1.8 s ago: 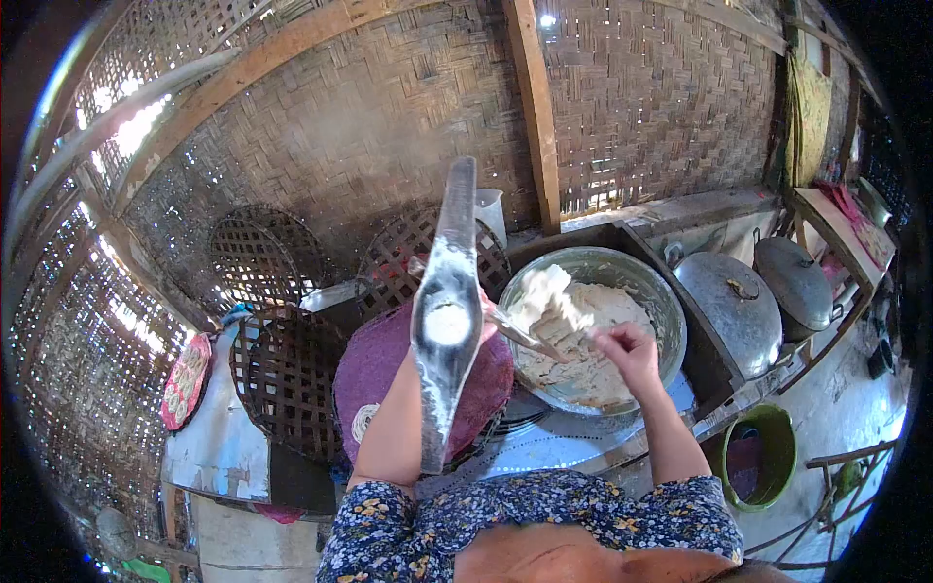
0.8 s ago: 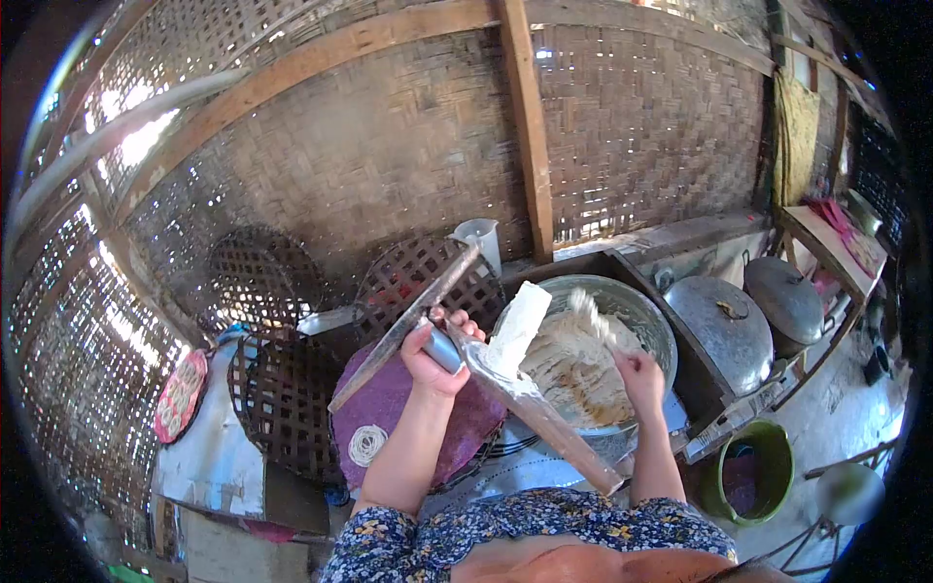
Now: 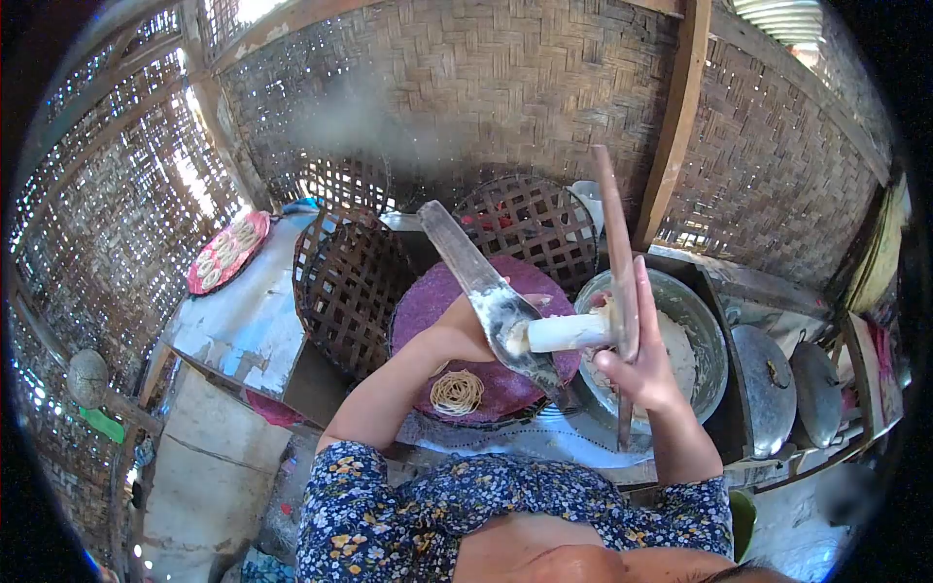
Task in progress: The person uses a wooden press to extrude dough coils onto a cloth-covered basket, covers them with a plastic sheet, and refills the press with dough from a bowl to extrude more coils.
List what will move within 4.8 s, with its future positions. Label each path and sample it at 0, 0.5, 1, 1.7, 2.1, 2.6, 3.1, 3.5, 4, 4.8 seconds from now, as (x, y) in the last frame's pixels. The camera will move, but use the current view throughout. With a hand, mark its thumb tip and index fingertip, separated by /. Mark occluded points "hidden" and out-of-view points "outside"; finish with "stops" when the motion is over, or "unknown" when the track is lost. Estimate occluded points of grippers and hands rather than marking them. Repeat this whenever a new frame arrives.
wooden press base with metal cylinder: (510, 329) (511, 336) (478, 330) (507, 339) (477, 321) (478, 314) (510, 343) (531, 352) (563, 317) (461, 313)
wooden press plunger with white peg: (620, 313) (536, 325) (536, 296) (534, 319) (509, 309) (517, 311) (548, 346) (569, 357) (600, 323) (482, 298)
left hand: (518, 360)/(543, 319) (515, 370)/(531, 322) (427, 261)/(460, 173) (425, 234)/(449, 239) (382, 220)/(408, 226) (366, 212)/(382, 230) (429, 234)/(465, 242) (541, 329)/(551, 345) (523, 367)/(530, 348) (370, 230)/(400, 212)
right hand: (591, 358)/(640, 264) (526, 394)/(547, 321) (598, 389)/(525, 365) (587, 373)/(564, 373) (582, 382)/(565, 363) (586, 396)/(578, 353) (613, 432)/(598, 390) (611, 420)/(596, 379) (622, 391)/(607, 365) (521, 329)/(519, 350)

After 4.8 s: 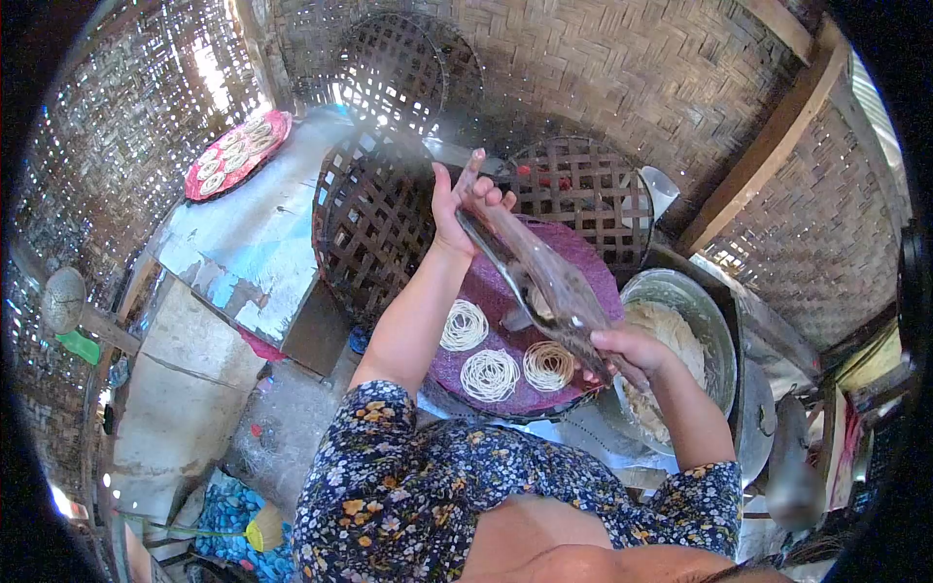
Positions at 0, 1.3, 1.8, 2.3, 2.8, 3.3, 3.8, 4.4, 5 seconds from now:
wooden press base with metal cylinder: (531, 299) (556, 315) (564, 304) (621, 294) (628, 326) (646, 323) (654, 315) (649, 340) (654, 334)
wooden press plunger with white peg: (560, 289) (594, 318) (596, 307) (650, 300) (653, 317) (670, 320) (679, 315) (677, 347) (677, 340)
left hand: (433, 165)/(479, 154) (455, 163)/(524, 157) (565, 289)/(566, 303) (537, 312)/(535, 280) (567, 163)/(616, 169) (597, 188)/(609, 171) (600, 175)/(615, 155) (613, 198)/(644, 190) (641, 329)/(635, 338)
right hand: (597, 338)/(577, 352) (626, 391)/(613, 353) (623, 375)/(618, 333) (663, 362)/(646, 354) (676, 348)/(649, 373) (694, 355)/(682, 377) (703, 363)/(691, 349) (693, 397)/(682, 399) (693, 387)/(685, 397)

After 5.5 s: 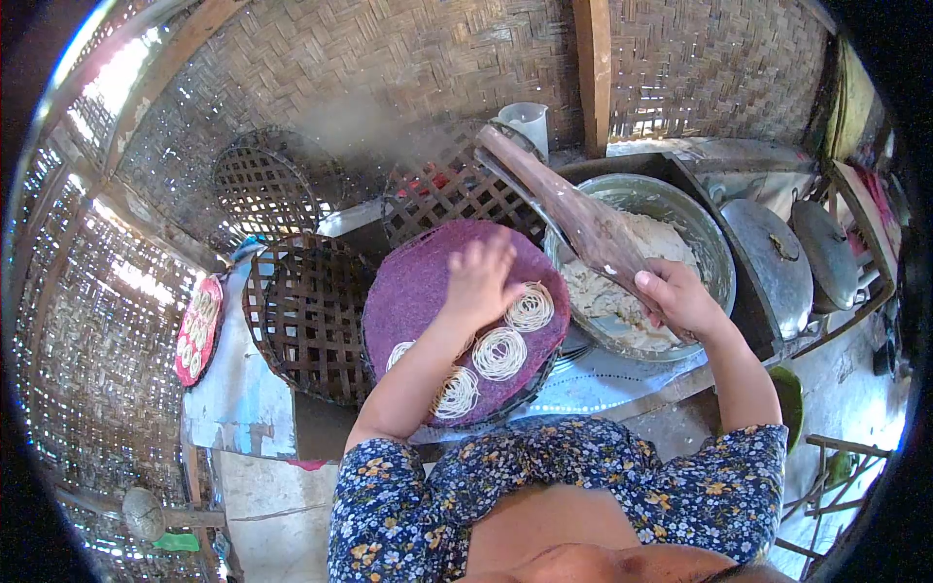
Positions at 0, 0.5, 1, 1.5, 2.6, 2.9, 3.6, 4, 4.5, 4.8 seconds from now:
wooden press base with metal cylinder: (571, 248) (365, 384) (287, 466) (309, 451) (561, 335) (552, 327) (593, 325) (530, 315) (350, 361) (412, 338)
wooden press plunger with white peg: (601, 236) (357, 364) (263, 471) (281, 453) (652, 362) (704, 357) (698, 318) (691, 285) (522, 328) (552, 339)
wooden dough spatula: (678, 327) (678, 327) (678, 327) (678, 327) (678, 327) (678, 327) (678, 327) (678, 327) (663, 321) (707, 295)
left hand: (523, 287)/(511, 248) (380, 340)/(370, 329) (263, 439)/(261, 428) (306, 416)/(288, 400) (535, 366)/(528, 357) (525, 353)/(521, 337) (564, 365)/(560, 349) (573, 331)/(571, 284) (372, 366)/(381, 303) (469, 349)/(436, 293)
right hand: (636, 276)/(643, 295) (534, 243)/(543, 234) (551, 278)/(553, 287) (525, 396)/(521, 396) (640, 337)/(652, 267) (720, 290)/(737, 225) (729, 241)/(748, 209) (787, 303)/(780, 298) (670, 334)/(676, 325) (701, 306)/(706, 300)

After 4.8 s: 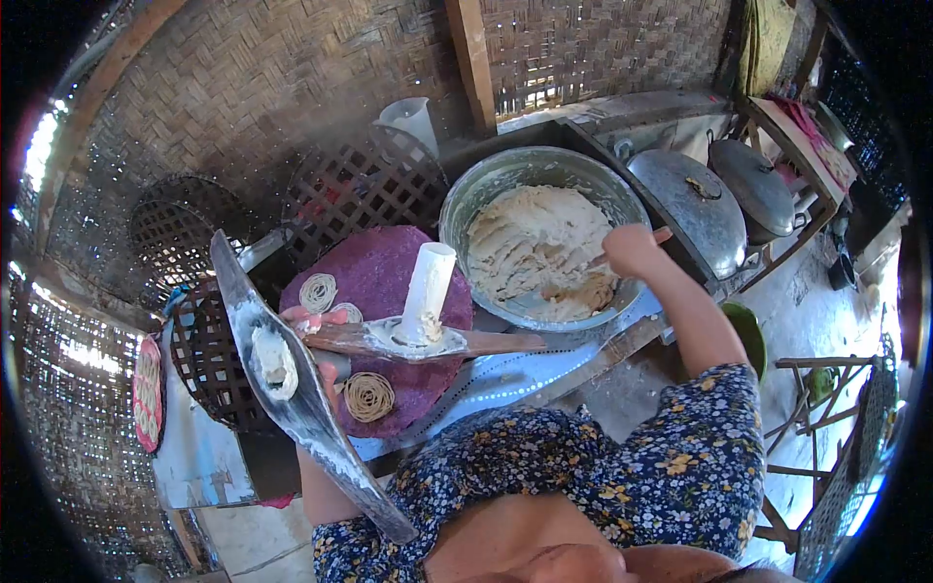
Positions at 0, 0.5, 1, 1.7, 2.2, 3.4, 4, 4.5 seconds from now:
wooden press base with metal cylinder: (277, 364) (320, 322) (346, 318) (463, 285) (455, 286) (419, 274) (447, 282) (415, 271)
wooden press plunger with white peg: (417, 338) (439, 319) (456, 326) (491, 335) (498, 337) (474, 336) (491, 331) (469, 339)
wooden dough spatula: (620, 252) (606, 283) (585, 293) (568, 231) (551, 293) (512, 225) (527, 250) (489, 283)
left hand: (330, 365)/(294, 316) (374, 337)/(343, 292) (398, 346)/(361, 283) (484, 304)/(470, 265) (475, 296)/(459, 272) (431, 280)/(427, 257) (463, 298)/(447, 272) (428, 289)/(417, 268)
right hand: (615, 264)/(620, 257) (611, 292)/(615, 287) (582, 301)/(594, 296) (622, 229)/(591, 212) (515, 314)/(498, 299) (581, 225)/(582, 192) (539, 251)/(563, 228) (550, 275)/(527, 262)

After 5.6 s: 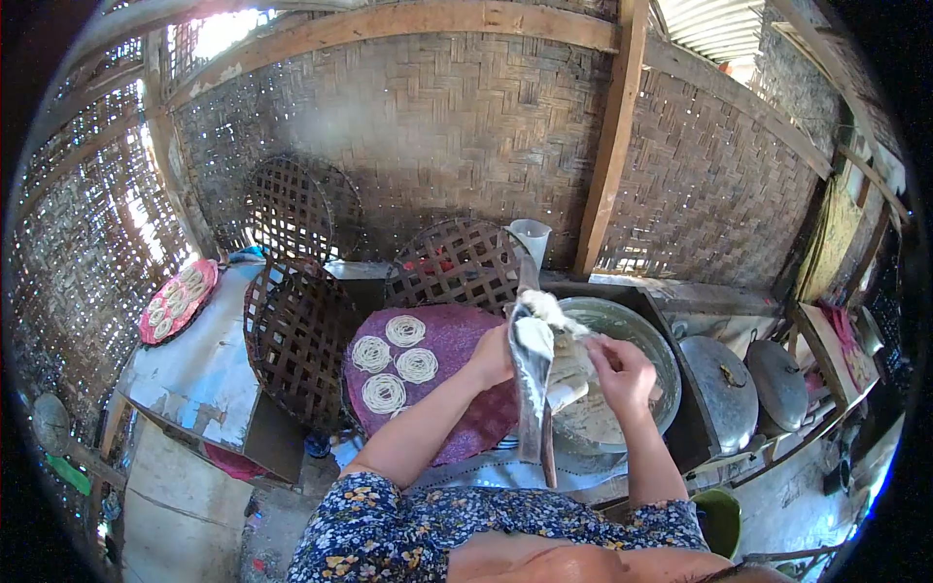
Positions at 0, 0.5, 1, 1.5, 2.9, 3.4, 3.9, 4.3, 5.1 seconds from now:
wooden press base with metal cylinder: (531, 344) (450, 311) (413, 345) (425, 376) (432, 365) (403, 352) (393, 338) (424, 361) (472, 347)
wooden press plunger with white peg: (551, 399) (513, 391) (532, 381) (473, 352) (452, 344) (430, 337) (421, 329) (456, 356) (512, 354)
wooden dough spatula: (583, 334) (629, 368) (609, 429) hidden hidden hidden hidden hidden hidden
left hand: (535, 357)/(535, 337) (482, 345)/(485, 319) (453, 372)/(447, 279) (442, 415)/(444, 360) (350, 278)/(373, 284) (312, 270)/(334, 283) (295, 254)/(312, 272) (333, 278)/(357, 296) (471, 358)/(481, 374)
right hand: (594, 354)/(605, 346) (642, 382)/(651, 380) (600, 377)/(510, 381) (471, 419)/(473, 332) (509, 388)/(491, 394) (511, 409)/(501, 397) (508, 405)/(494, 366) (542, 435)/(523, 403) (543, 409)/(533, 378)

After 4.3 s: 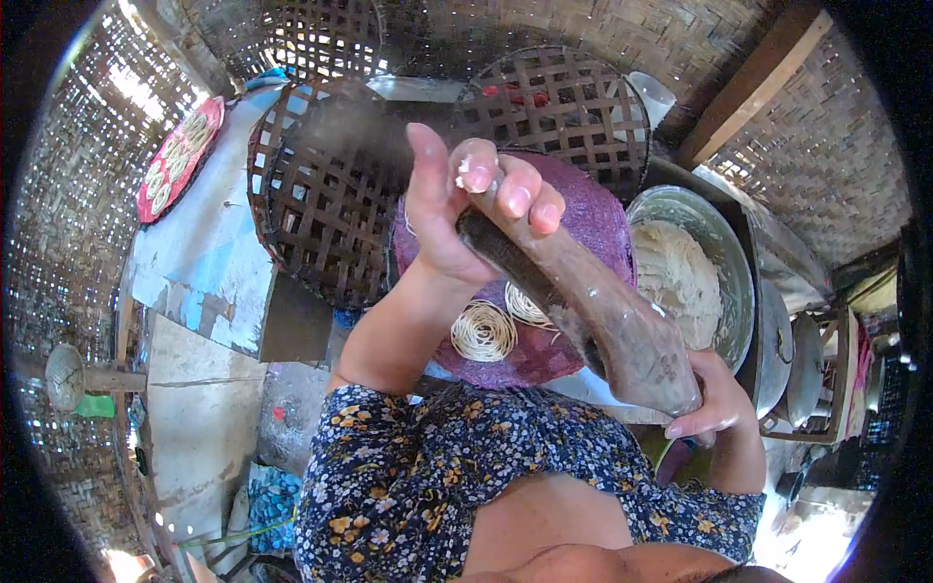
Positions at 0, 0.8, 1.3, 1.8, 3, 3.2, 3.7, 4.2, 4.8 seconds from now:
wooden press base with metal cylinder: (566, 318) (605, 262) (664, 256) (700, 275) (537, 341) (524, 355) (510, 380) (497, 395) (569, 332)
wooden press plunger with white peg: (624, 328) (655, 290) (705, 278) (739, 289) (576, 323) (560, 341) (567, 383) (561, 402) (619, 345)
basket tray covered with purple cloth: (513, 271) (513, 271) (513, 271) (514, 268) (494, 255) stops
left hand: (399, 130)/(465, 189) (580, 254)/(580, 270) (526, 278)/(533, 226) (414, 324)/(366, 302) (384, 152)/(465, 120) (368, 181)/(435, 143) (310, 195)/(382, 142) (253, 210)/(339, 140) (576, 263)/(579, 267)
right hand: (671, 438)/(649, 364) (677, 393)/(664, 325) (707, 388)/(686, 336) (730, 377)/(696, 336) (624, 377)/(599, 384) (612, 402)/(592, 394) (627, 450)/(613, 401) (618, 459)/(611, 379) (650, 438)/(651, 375)

